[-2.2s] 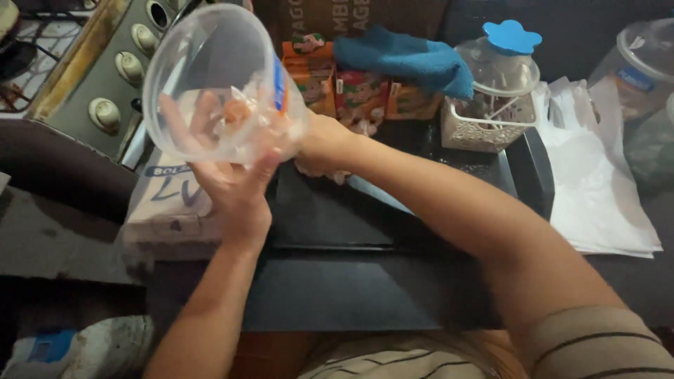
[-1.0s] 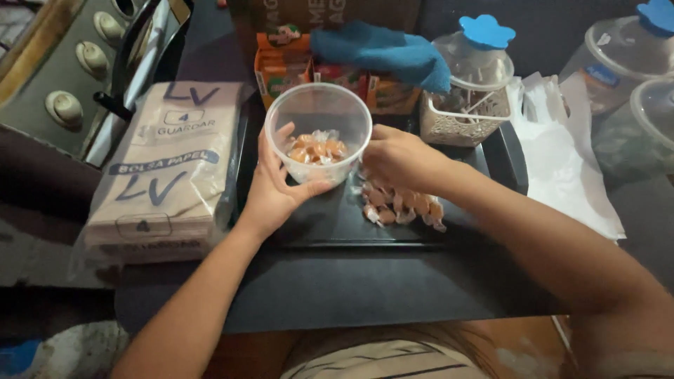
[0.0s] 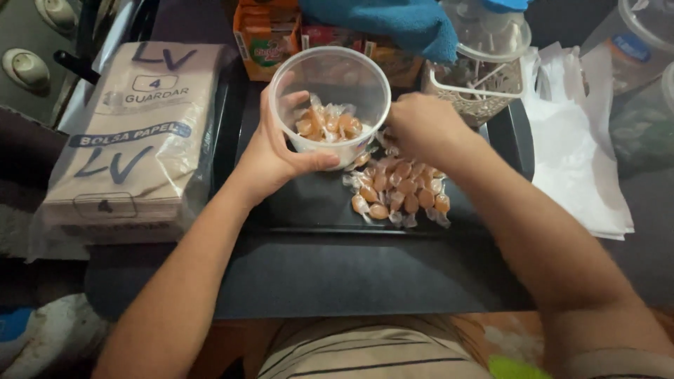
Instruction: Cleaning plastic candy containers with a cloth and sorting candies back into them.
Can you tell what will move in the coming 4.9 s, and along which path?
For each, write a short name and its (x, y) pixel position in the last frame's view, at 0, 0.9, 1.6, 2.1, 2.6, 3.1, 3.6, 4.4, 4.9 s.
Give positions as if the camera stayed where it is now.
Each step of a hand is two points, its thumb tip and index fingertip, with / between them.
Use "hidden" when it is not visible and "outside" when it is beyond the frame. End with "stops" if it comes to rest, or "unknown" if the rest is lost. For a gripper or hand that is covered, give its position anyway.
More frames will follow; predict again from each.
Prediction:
left hand: (337, 157)/(291, 72) (337, 168)/(293, 75) (339, 177)/(289, 76) (340, 177)/(290, 77) (339, 164)/(279, 66) (336, 165)/(288, 76) (336, 166)/(290, 74) (340, 175)/(292, 74) (338, 171)/(293, 77)
right hand: (401, 135)/(397, 125) (389, 110)/(394, 103) (382, 147)/(389, 138) (402, 82)/(397, 73) (392, 152)/(387, 151) (413, 114)/(404, 113) (432, 136)/(424, 144) (389, 172)/(390, 161) (407, 80)/(406, 78)

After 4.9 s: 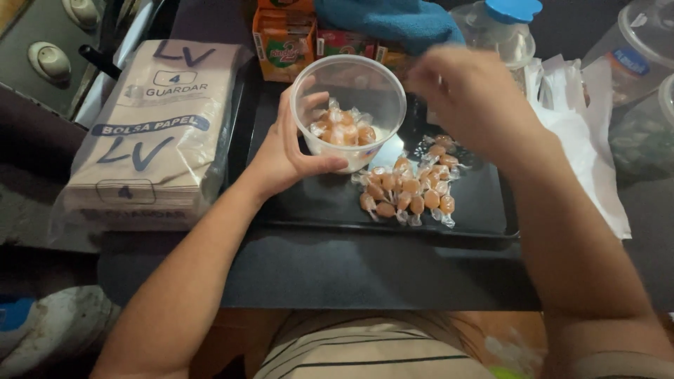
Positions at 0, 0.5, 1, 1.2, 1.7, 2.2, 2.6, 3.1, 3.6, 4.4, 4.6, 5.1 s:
clear plastic container: (348, 112) (346, 110) (341, 107) (335, 101) (337, 102) (345, 108) (326, 92) (338, 100) (346, 104) (333, 95) (339, 98) (360, 117)
left hand: (346, 165)/(306, 75) (344, 170)/(304, 80) (345, 156)/(299, 70) (343, 150)/(293, 69) (340, 152)/(299, 70) (340, 159)/(310, 75) (331, 136)/(279, 63) (337, 155)/(297, 68) (344, 157)/(303, 73) (337, 147)/(290, 70) (339, 151)/(297, 72) (353, 173)/(323, 80)
right hand: (414, 81)/(413, 79) (405, 155)/(413, 158) (421, 120)/(416, 118) (392, 185)/(380, 175) (394, 195)/(377, 181) (396, 83)/(388, 68) (398, 160)/(379, 152) (416, 147)/(407, 137) (400, 122)/(392, 116) (405, 193)/(392, 186) (425, 133)/(411, 121) (398, 79)/(392, 64)

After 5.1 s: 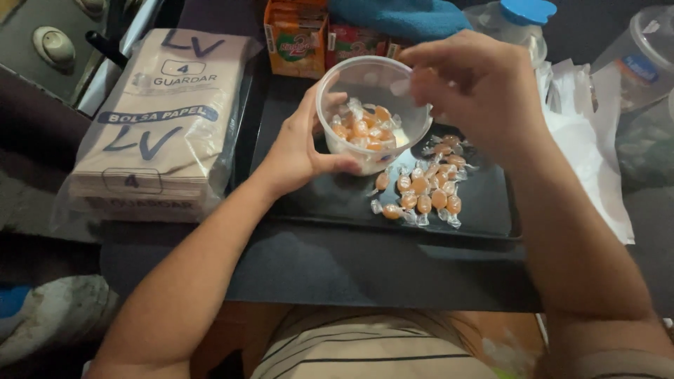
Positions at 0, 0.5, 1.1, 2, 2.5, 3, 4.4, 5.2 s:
clear plastic container: (372, 114) (341, 87) (365, 106) (354, 98) (364, 102) (362, 103) (365, 105) (369, 105)
wrapped orange candy: (381, 182) (381, 182) (376, 80) hidden hidden hidden hidden hidden
left hand: (363, 169)/(335, 75) (342, 137)/(297, 62) (356, 160)/(327, 72) (352, 155)/(309, 63) (359, 161)/(319, 66) (358, 160)/(318, 65) (357, 160)/(324, 68) (362, 159)/(330, 67)
right hand: (413, 76)/(408, 61) (392, 183)/(376, 173) (412, 95)/(397, 78) (409, 177)/(398, 172) (433, 142)/(442, 122) (415, 181)/(404, 171) (426, 159)/(437, 115) (416, 80)/(402, 42)

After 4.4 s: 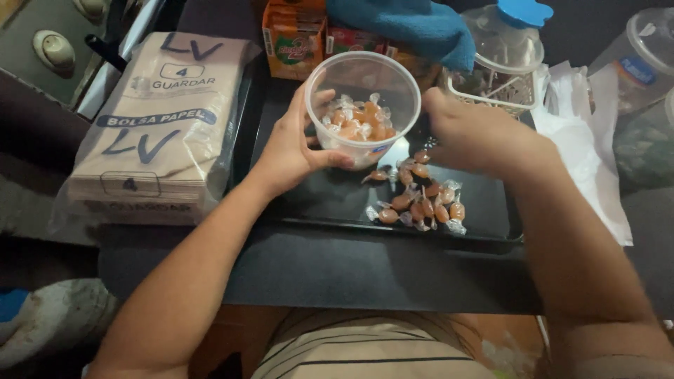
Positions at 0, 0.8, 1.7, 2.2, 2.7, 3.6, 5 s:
right hand: (423, 162)/(434, 118) (412, 84)/(398, 46) (404, 178)/(410, 169) (438, 141)/(433, 135) (419, 146)/(422, 161) (419, 103)/(419, 108) (383, 207)/(375, 204)

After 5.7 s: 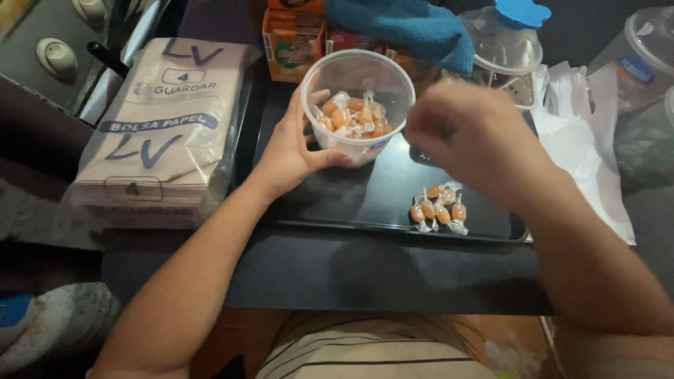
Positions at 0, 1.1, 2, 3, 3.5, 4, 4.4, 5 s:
clear plastic container: (357, 106) (406, 119) (406, 114) (405, 116) stops
left hand: (353, 161)/(310, 74) (401, 178)/(355, 81) stops
right hand: (417, 134)/(414, 128) (466, 143)/(461, 148) (475, 186)/(478, 174) (446, 213)/(455, 189) (479, 203)/(453, 196) (474, 118)/(481, 110) (444, 209)/(442, 201) (428, 212)/(408, 216)

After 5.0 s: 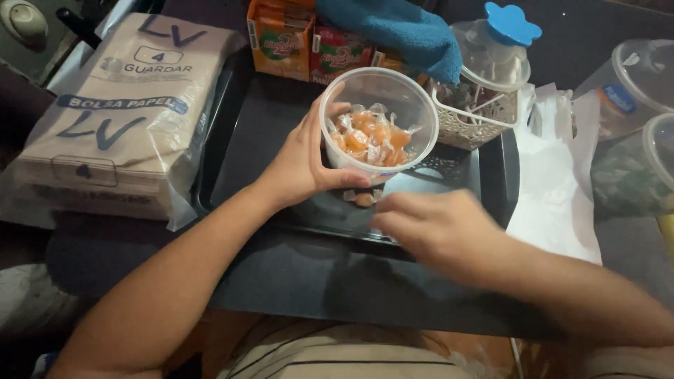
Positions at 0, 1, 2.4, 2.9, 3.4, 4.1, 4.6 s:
clear plastic container: (378, 125) (379, 126) (410, 142) stops
clear lid with blue flower knob: (494, 49) (494, 49) (541, 17) (266, 49) (307, 23) (563, 58) (534, 32)
blue cloth: (397, 31) (397, 31) (397, 31) (397, 31) (444, 27) (540, 109) (508, 57)
left hand: (370, 184)/(341, 85) (370, 185)/(342, 84) (350, 169)/(355, 100) (284, 91)/(276, 50) (297, 65)/outside (491, 171)/(556, 80) (498, 87)/outside
right hand: (399, 224)/(378, 226) (425, 232)/(393, 225) (526, 7)/outside (352, 26)/outside outside outside (602, 19)/outside

